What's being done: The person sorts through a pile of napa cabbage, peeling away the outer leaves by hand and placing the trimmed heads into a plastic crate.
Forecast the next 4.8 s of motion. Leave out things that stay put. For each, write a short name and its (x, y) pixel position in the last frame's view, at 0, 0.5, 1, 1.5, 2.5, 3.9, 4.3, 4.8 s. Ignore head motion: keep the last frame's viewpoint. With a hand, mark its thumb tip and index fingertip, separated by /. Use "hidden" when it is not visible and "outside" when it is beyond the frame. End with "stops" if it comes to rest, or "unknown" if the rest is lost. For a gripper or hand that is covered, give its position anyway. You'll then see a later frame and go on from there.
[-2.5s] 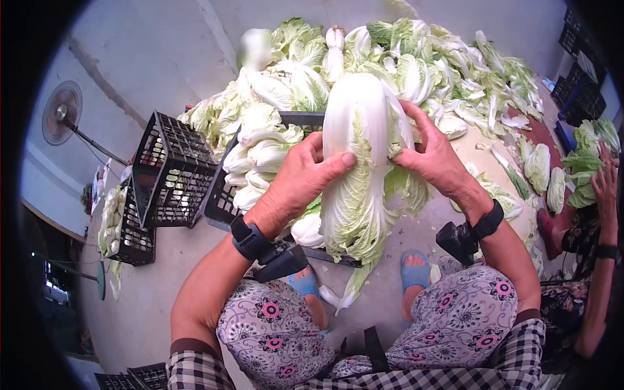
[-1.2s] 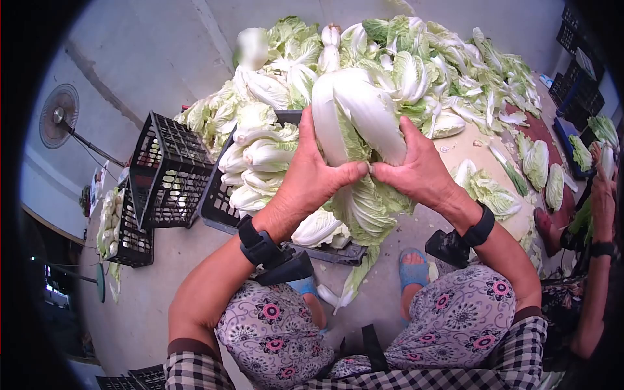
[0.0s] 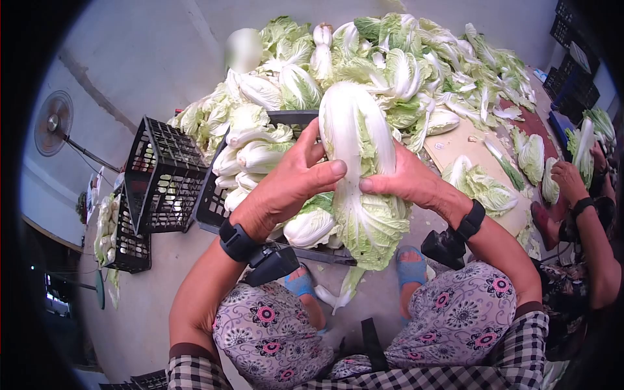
napa cabbage with pale green leaves: (361, 171) (445, 144) (480, 175) hidden hidden hidden hidden hidden
large napa cabbage: (265, 156) (265, 156) (265, 156) (269, 158) (302, 165) (367, 146) (346, 157) (337, 161)
left hand: (352, 163)/(332, 121) (300, 145)/(307, 135) (270, 139)/(273, 132) (253, 169)/(240, 145) (304, 203)/(308, 183) (292, 118)/(301, 100) (347, 168)/(346, 139) (333, 177)/(332, 140)
right hand: (362, 186)/(357, 131) (454, 136)/(450, 130) (500, 148)/(508, 147) (440, 148)/(439, 144) (436, 158)/(433, 153) (382, 150)/(396, 114) (374, 167)/(387, 130) (375, 168)/(370, 133)

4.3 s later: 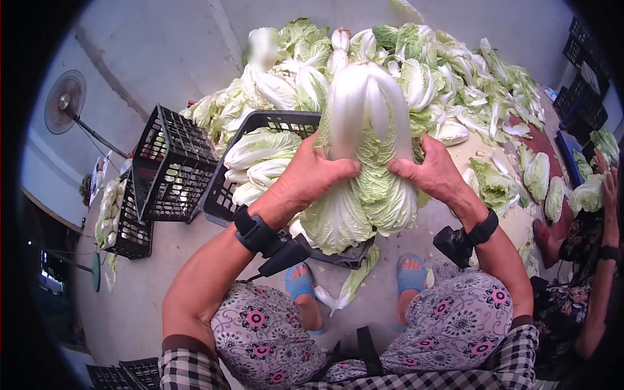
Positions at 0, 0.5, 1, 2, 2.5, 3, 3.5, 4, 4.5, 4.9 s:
large napa cabbage: (363, 154) (357, 159) (353, 162) (377, 168) (438, 142) (462, 166) (484, 178) hidden hidden hidden
left hand: (361, 166)/(361, 140) (347, 175)/(348, 139) (347, 175)/(346, 143) (369, 163)/(357, 139) (351, 174)/(351, 163) (349, 178)/(352, 170) (345, 178)/(350, 171) (342, 170)/(343, 165) (354, 204)/(339, 170) (348, 172)/(338, 165)
right hand: (388, 168)/(401, 135) (387, 170)/(384, 136) (383, 179)/(375, 151) (396, 172)/(384, 151) (453, 146)/(450, 135) (472, 168)/(470, 164) (496, 176)/(496, 177) (462, 154)/(459, 150) (460, 161)/(456, 157) (456, 165)/(451, 158)

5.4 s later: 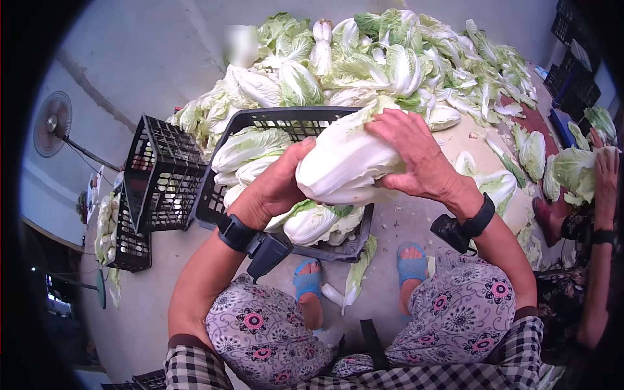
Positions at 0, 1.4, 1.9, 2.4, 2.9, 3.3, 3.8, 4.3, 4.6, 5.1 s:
pale white napa cabbage: (351, 156) (380, 160) (462, 153) (485, 171) hidden hidden hidden hidden hidden hidden
small pale napa cabbage: (255, 170) (255, 170) (255, 170) (255, 170) (255, 170) (263, 172) (291, 165) (353, 161) (346, 179) (344, 183)
left hand: (310, 132)/(338, 142) (349, 181)/(348, 152) (328, 173)/(332, 163) (335, 171)/(338, 165) (240, 161)/(237, 153) (250, 181)/(237, 168) (269, 167)/(262, 156) (328, 138)/(301, 103) (335, 171)/(313, 117) (324, 175)/(315, 125)
right hand: (383, 183)/(373, 126) (388, 174)/(381, 140) (466, 145)/(465, 139) (499, 140)/(496, 145) (428, 118)/(419, 114) (410, 125)/(404, 123) (399, 138)/(392, 130) (369, 168)/(367, 132) (369, 177)/(367, 152) (363, 187)/(357, 152)

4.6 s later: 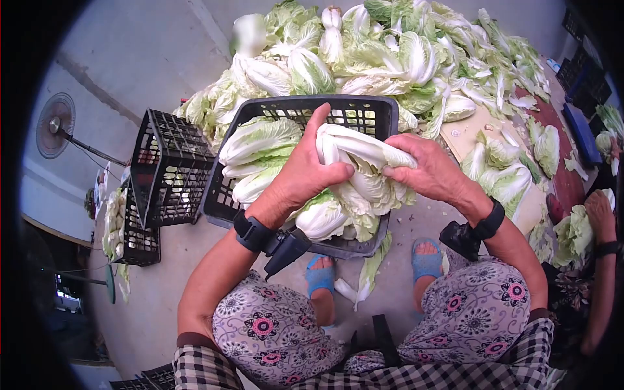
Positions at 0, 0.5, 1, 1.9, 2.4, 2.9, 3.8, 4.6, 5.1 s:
small pale napa cabbage: (363, 175) (360, 180) (366, 176) (379, 158) (415, 135) (511, 155) hidden hidden hidden
green leafy napa cabbage: (258, 139) (258, 139) (258, 139) (258, 139) (258, 139) (258, 139) (260, 140) (313, 128) (370, 133)
left hand: (354, 169)/(327, 110) (341, 174)/(329, 119) (346, 170)/(346, 132) (367, 155)/(355, 119) (380, 173)/(372, 156) (364, 173)/(363, 163) (234, 156)/(216, 145) (275, 128)/(269, 108) (326, 136)/(355, 75)
right hand: (388, 175)/(385, 148) (381, 185)/(375, 148) (384, 175)/(384, 139) (391, 171)/(376, 142) (429, 141)/(419, 122) (528, 151)/(537, 164) (450, 139)/(443, 135) (434, 141)/(432, 114) (405, 174)/(377, 77)

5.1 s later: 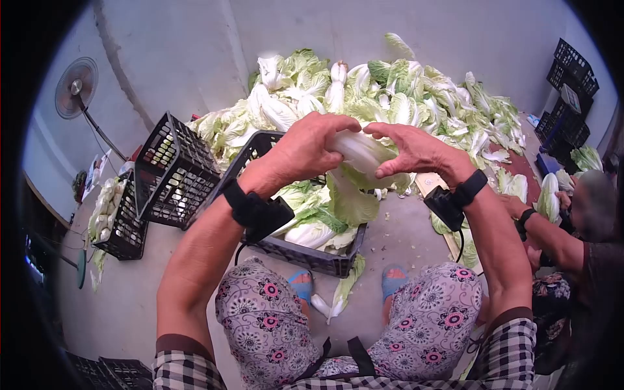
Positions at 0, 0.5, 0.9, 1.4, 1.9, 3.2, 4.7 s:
green leafy napa cabbage: (357, 166) (337, 167) (330, 196) (336, 196) (341, 186) (351, 188) (352, 191)
left hand: (336, 156)/(356, 127) (328, 164)/(330, 133) (328, 180)/(324, 153) (340, 185)/(335, 157) (343, 178)/(339, 150) (352, 182)/(342, 146) (342, 182)/(340, 158)
right hand: (376, 183)/(367, 129) (361, 175)/(357, 137) (364, 190)/(357, 156) (358, 194)/(361, 147) (362, 186)/(363, 145) (365, 179)/(367, 138) (364, 185)/(368, 140)

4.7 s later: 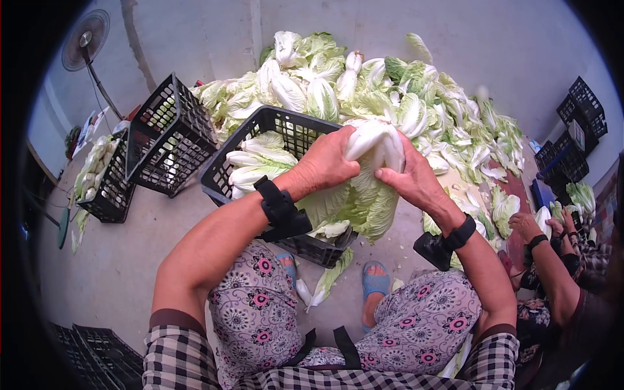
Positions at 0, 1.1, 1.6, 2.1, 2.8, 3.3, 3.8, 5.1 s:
green leafy napa cabbage: (369, 175) (370, 175) (367, 178) (369, 181) (367, 180) (356, 167) (394, 145) (461, 222)
left hand: (355, 166)/(357, 141) (359, 165)/(356, 139) (351, 163)/(354, 139) (376, 164)/(369, 131) (376, 172)/(369, 125) (363, 141)/(360, 121) (360, 139)/(350, 118) (339, 154)/(339, 147)
right hand: (378, 173)/(388, 128) (386, 170)/(393, 129) (385, 172)/(392, 129) (387, 164)/(394, 127) (376, 169)/(388, 124) (371, 190)/(371, 137) (403, 158)/(402, 137) (463, 195)/(462, 192)

